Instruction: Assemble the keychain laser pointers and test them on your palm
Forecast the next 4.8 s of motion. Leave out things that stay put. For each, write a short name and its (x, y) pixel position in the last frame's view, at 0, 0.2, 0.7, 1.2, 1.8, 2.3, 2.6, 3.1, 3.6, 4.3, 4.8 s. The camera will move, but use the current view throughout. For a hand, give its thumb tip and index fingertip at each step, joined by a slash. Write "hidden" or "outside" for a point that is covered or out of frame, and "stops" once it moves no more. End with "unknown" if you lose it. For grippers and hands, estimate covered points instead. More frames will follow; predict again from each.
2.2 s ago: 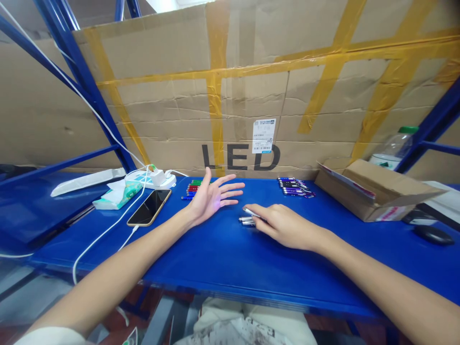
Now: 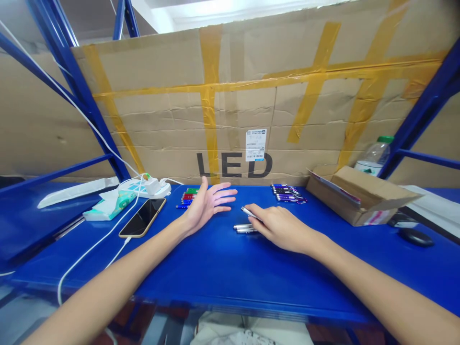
right hand: (251, 218)/(247, 216) (249, 223)/(243, 218) (250, 214)/(247, 211) (249, 221)/(245, 218) (254, 213)/(248, 209) (252, 222)/(246, 220) (253, 211)/(248, 206) (252, 217)/(251, 217) (250, 222)/(250, 222) stops

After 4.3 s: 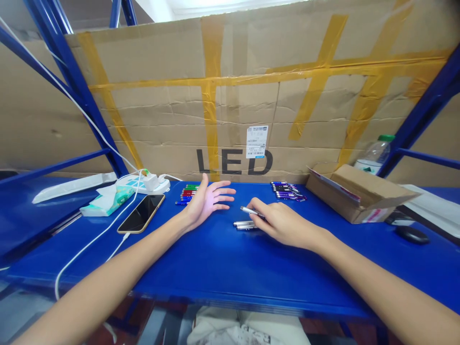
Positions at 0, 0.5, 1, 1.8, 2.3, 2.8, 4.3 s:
silver keychain laser pointer: (251, 211) (250, 214) (248, 215) (247, 243) stops
silver keychain laser pointer: (247, 227) (247, 227) (247, 227) (247, 227) (249, 229) (250, 201) (251, 210)
left hand: (209, 170)/(232, 183) (207, 170)/(233, 182) (234, 190)/(237, 196) (245, 228)/(239, 229) (232, 191)/(231, 197) (218, 175)/(226, 186) (209, 171)/(224, 182)
right hand: (251, 216)/(251, 217) (251, 218)/(252, 219) (249, 220)/(248, 220) (250, 252)/(265, 247) (250, 230)/(251, 230) (253, 203)/(249, 204) (249, 212)/(252, 218)

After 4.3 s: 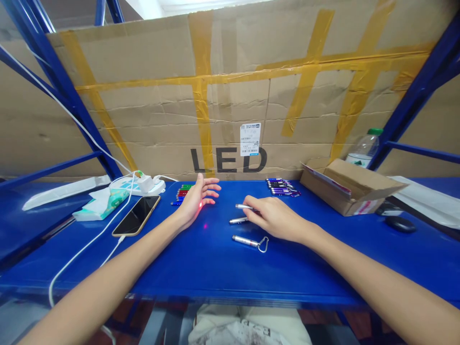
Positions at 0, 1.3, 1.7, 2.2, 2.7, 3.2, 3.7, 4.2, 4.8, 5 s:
right hand: (244, 210)/(248, 215) (247, 204)/(249, 208) (247, 205)/(249, 209) (245, 205)/(246, 209) (243, 209)/(243, 213) (244, 212)/(244, 216) (246, 209)/(249, 215) (245, 206)/(244, 210) stops

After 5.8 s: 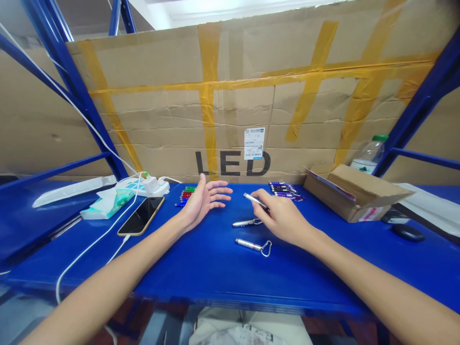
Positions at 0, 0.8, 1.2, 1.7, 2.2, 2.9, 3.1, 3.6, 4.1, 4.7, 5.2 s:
silver keychain laser pointer: (254, 199) (250, 200) (248, 202) (248, 204) (251, 198) (247, 202) (248, 206) (247, 206) (248, 204) (244, 222) (249, 208)
right hand: (253, 204)/(249, 202) (252, 205)/(251, 210) (257, 209)/(248, 210) (256, 208)/(249, 210) (255, 202)/(252, 203) (250, 208)/(243, 207) (250, 211)/(246, 211) (248, 211)/(242, 210) (250, 209)/(245, 207) (246, 224)/(243, 226) (249, 212)/(247, 212)

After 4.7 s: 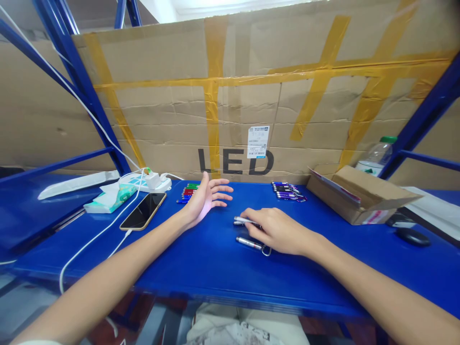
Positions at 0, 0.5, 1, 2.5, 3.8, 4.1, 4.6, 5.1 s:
silver keychain laser pointer: (246, 220) (251, 206) (253, 207) (252, 222) (251, 233) stops
right hand: (247, 222)/(244, 224) (251, 210)/(249, 210) (252, 212)/(252, 213) (254, 225)/(257, 228) (255, 220)/(252, 219) (258, 220)/(255, 223) (255, 221)/(253, 224) (250, 222)/(249, 224)

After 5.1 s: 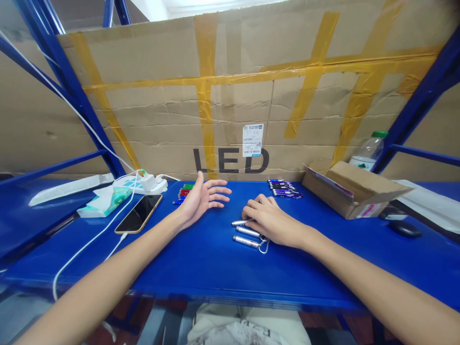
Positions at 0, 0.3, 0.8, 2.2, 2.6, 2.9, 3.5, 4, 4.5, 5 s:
silver keychain laser pointer: (242, 222) (243, 214) (248, 193) (251, 198) (250, 201) (249, 207) (249, 203) (250, 198) (248, 206) (248, 207)
right hand: (246, 221)/(246, 223) (248, 213)/(249, 216) (251, 197)/(248, 198) (250, 203)/(251, 207) (249, 206)/(251, 209) (249, 209)/(253, 215) (250, 209)/(252, 213) (251, 204)/(249, 204) (249, 212)/(251, 216) (249, 213)/(250, 217)

